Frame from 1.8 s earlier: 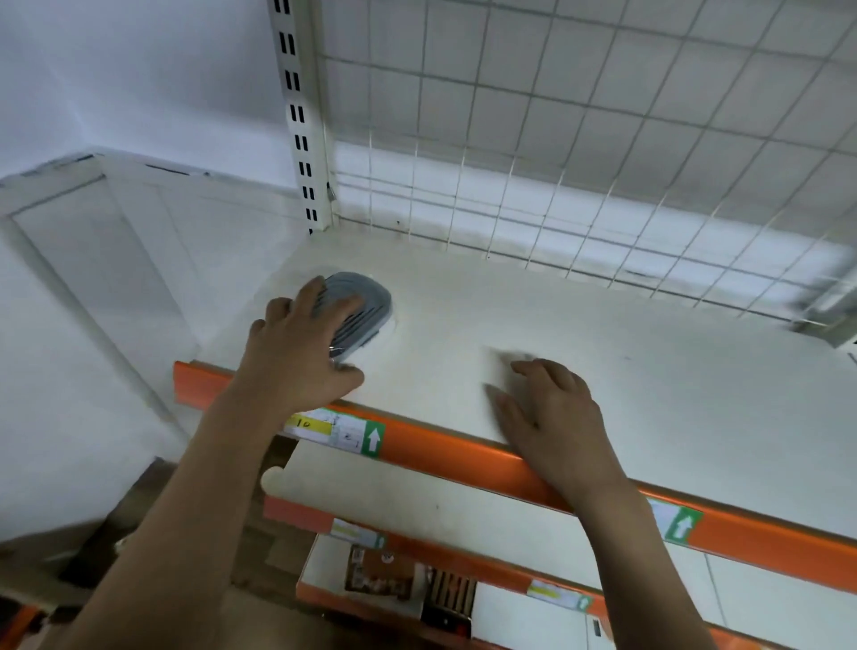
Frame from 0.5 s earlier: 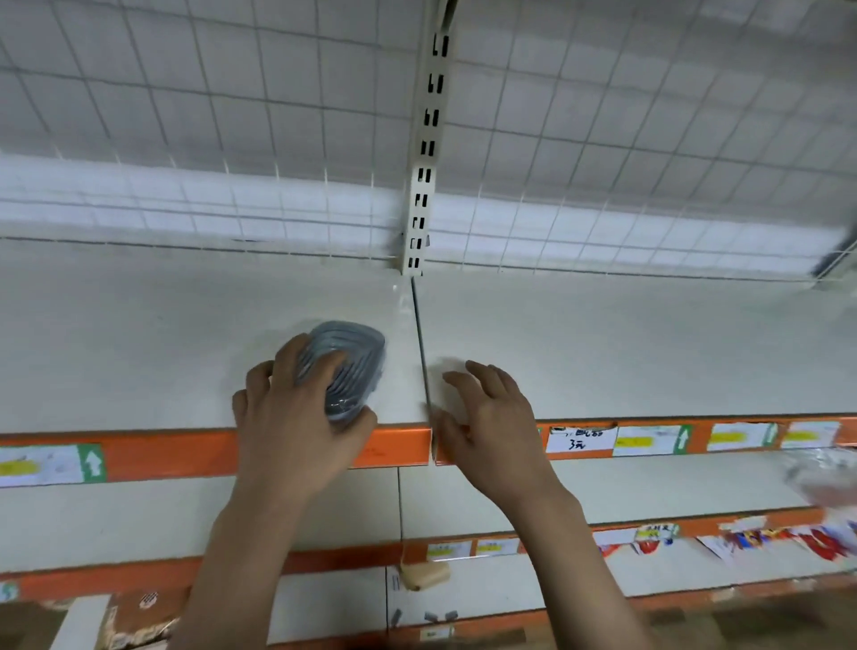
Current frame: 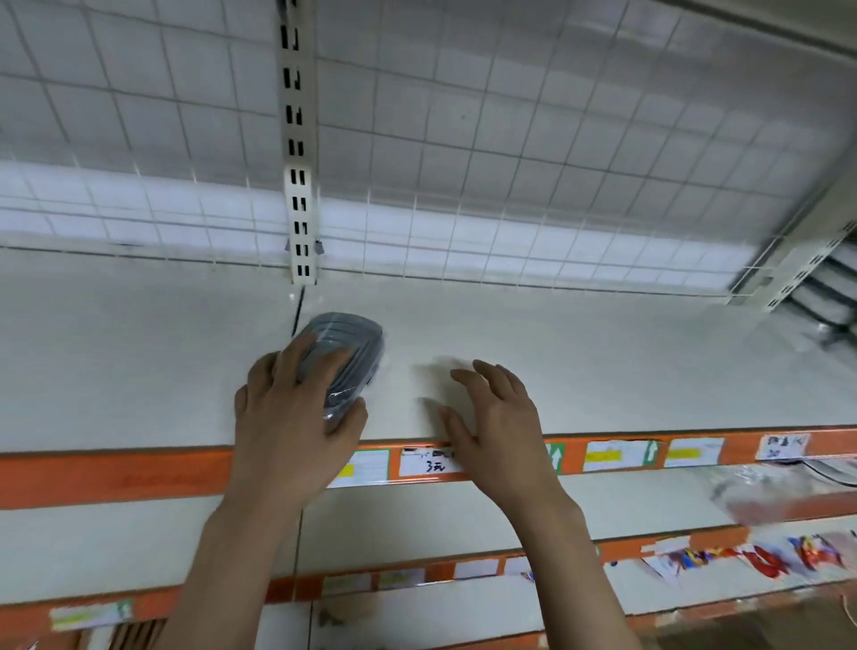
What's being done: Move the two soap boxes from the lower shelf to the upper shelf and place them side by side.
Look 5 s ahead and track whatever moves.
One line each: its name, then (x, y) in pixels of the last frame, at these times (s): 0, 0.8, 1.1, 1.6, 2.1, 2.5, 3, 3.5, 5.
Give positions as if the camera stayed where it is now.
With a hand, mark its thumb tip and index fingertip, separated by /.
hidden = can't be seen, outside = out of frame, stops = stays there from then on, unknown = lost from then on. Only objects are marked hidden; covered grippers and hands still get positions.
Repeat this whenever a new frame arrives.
blue-lidded soap box in plastic wrap: (340, 359) (580, 401) (623, 400) (808, 426) (823, 418) outside outside outside outside
left hand: (356, 403)/(342, 359) (666, 449)/(616, 408) (718, 449)/(665, 406) outside outside outside outside outside outside
right hand: (448, 404)/(454, 383) (720, 447)/(693, 414) (765, 442)/(738, 412) outside outside outside outside outside outside

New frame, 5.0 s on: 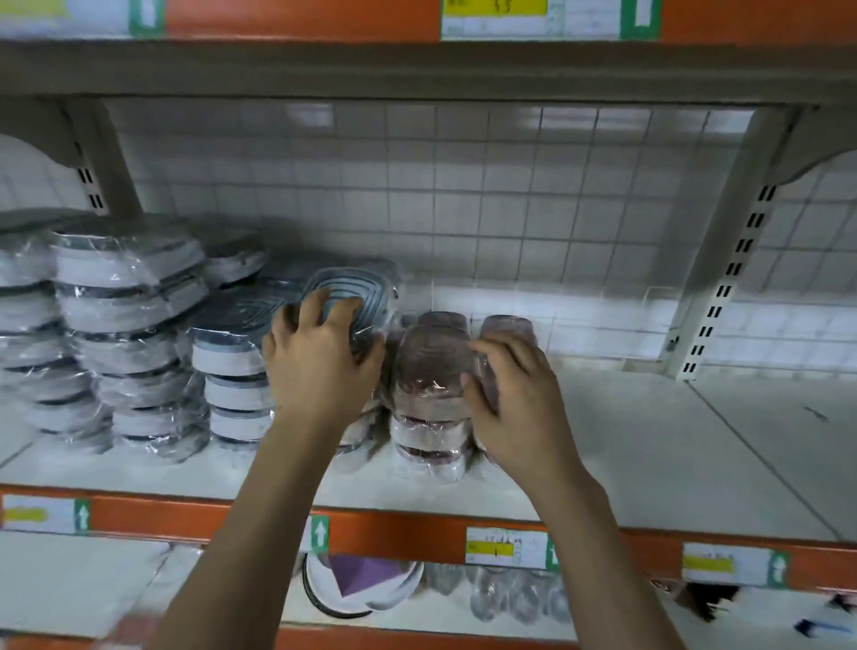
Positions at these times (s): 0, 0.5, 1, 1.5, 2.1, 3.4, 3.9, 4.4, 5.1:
blue-lidded soap box in plastic wrap: (345, 306) (338, 322) (334, 323) (324, 330) (324, 330) (324, 330) hidden hidden hidden
green-lidded soap box in plastic wrap: (19, 247) (19, 247) (19, 247) (19, 247) (34, 235) outside outside outside outside
green-lidded soap box in plastic wrap: (127, 252) (127, 252) (127, 252) (127, 252) (117, 251) outside outside outside outside
left hand: (374, 338)/(349, 302) (387, 330)/(348, 306) (336, 316)/(321, 292) (34, 361)/(61, 339) (11, 291)/(17, 207) outside outside outside outside
right hand: (468, 374)/(468, 346) (411, 381)/(416, 366) (377, 362)/(383, 337) (149, 369)/(193, 345) (17, 274)/(40, 199) outside outside outside outside

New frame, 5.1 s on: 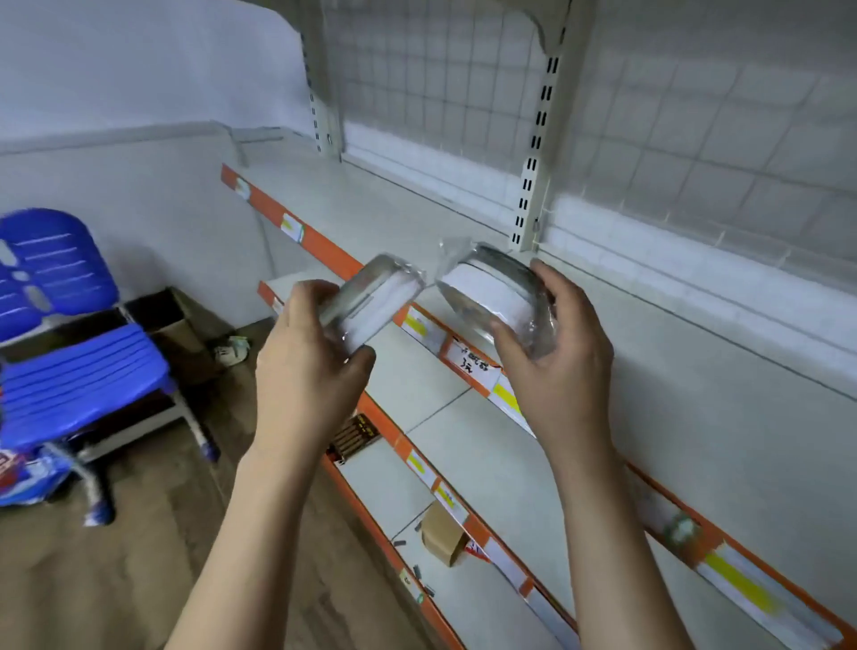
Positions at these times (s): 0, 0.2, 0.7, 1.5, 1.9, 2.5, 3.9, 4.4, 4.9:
green-lidded soap box in plastic wrap: (371, 302) (327, 284) (218, 224) (218, 173) (255, 159) (323, 150) (340, 165) stops
green-lidded soap box in plastic wrap: (495, 295) (418, 247) (276, 198) (256, 158) (289, 157) (334, 148) (352, 166) stops
left hand: (359, 350)/(336, 293) (323, 316)/(286, 279) (203, 241)/(187, 208) (189, 174)/(194, 151) (224, 158)/(235, 136) (294, 145)/(307, 129) (324, 163)/(332, 149) (320, 183)/(329, 173) (328, 217)/(340, 209)
right hand: (498, 328)/(529, 266) (415, 267)/(440, 209) (278, 225)/(294, 183) (258, 174)/(263, 143) (291, 171)/(293, 142) (331, 157)/(334, 132) (336, 168)/(348, 153) (332, 181)/(351, 173) (354, 223)/(374, 216)

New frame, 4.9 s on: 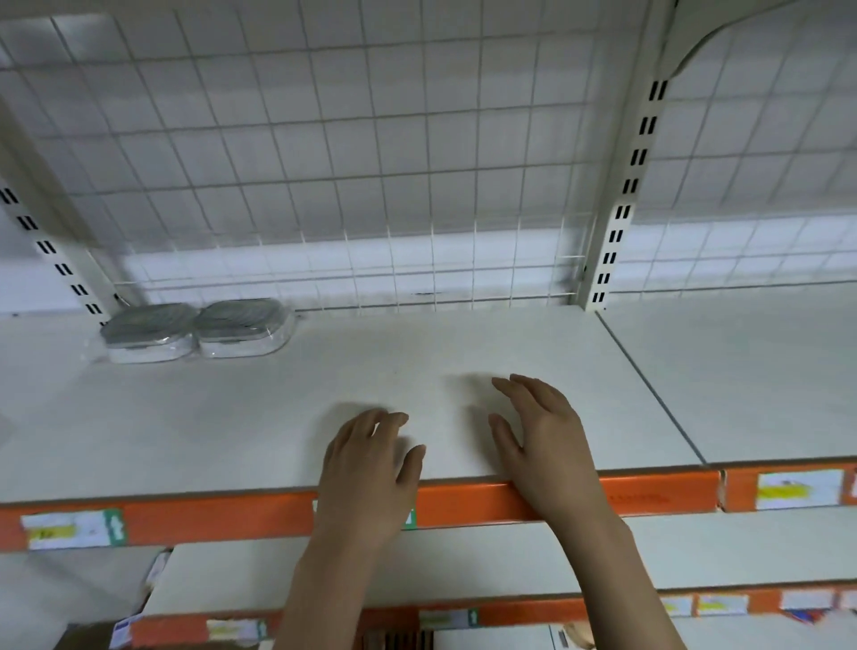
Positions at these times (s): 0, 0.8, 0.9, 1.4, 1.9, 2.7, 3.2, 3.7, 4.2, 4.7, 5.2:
left hand: (417, 442)/(403, 412) (647, 449)/(618, 427) (758, 460)/(702, 444) (856, 492)/(807, 468) outside outside outside outside outside outside outside
right hand: (497, 421)/(496, 386) (755, 432)/(733, 393) (827, 440)/(799, 400) outside outside outside outside outside outside outside outside

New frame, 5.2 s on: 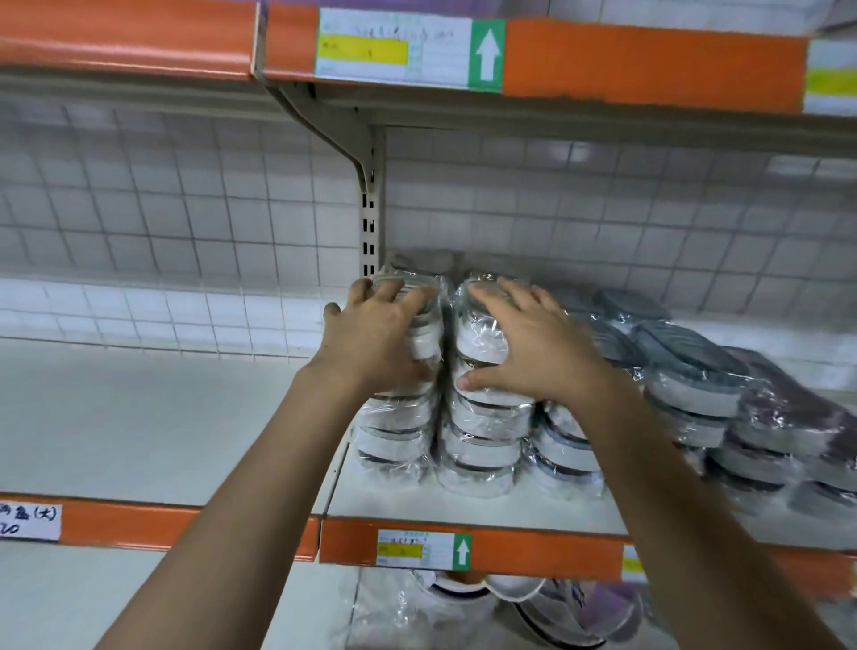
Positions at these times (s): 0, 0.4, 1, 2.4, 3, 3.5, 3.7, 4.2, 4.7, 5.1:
green-lidded soap box in plastic wrap: (404, 315) (400, 314) (339, 298) outside outside outside outside outside outside outside
green-lidded soap box in plastic wrap: (493, 319) (497, 316) (464, 300) outside outside outside outside outside outside outside
left hand: (437, 370)/(431, 287) (443, 368)/(429, 287) (348, 361)/(321, 272) outside outside outside outside outside outside outside
right hand: (455, 380)/(470, 276) (458, 360)/(472, 280) (466, 355)/(492, 259) outside outside outside outside outside outside outside

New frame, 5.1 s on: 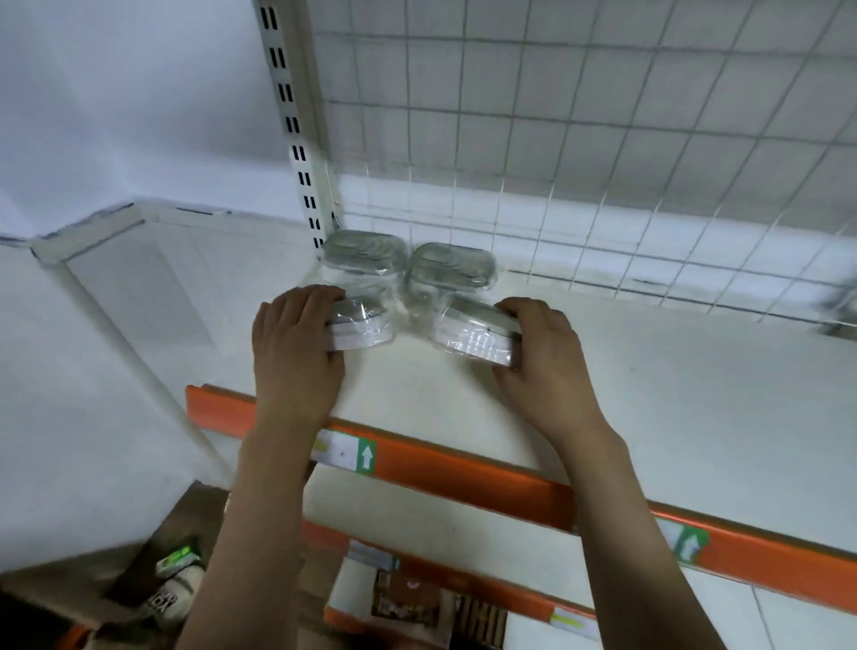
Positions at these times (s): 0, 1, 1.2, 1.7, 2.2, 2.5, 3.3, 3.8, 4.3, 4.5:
green-lidded soap box in plastic wrap: (354, 322) (337, 304) (335, 310) (345, 301) (334, 296) (335, 300) (335, 300) hidden hidden hidden
green-lidded soap box in plastic wrap: (475, 330) (445, 323) (441, 325) (442, 319) (440, 318) (439, 317) (439, 317) (439, 317) hidden hidden
left hand: (324, 345)/(337, 300) (345, 330)/(347, 289) (335, 346)/(340, 304) (343, 343)/(350, 301) (380, 319)/(372, 274) (468, 384)/(458, 340) (617, 556)/(571, 502) outside outside outside
right hand: (501, 360)/(498, 310) (432, 353)/(439, 318) (428, 354)/(430, 322) (433, 342)/(436, 314) (437, 343)/(448, 309) (522, 392)/(529, 355) (733, 546)/(709, 494) outside outside outside

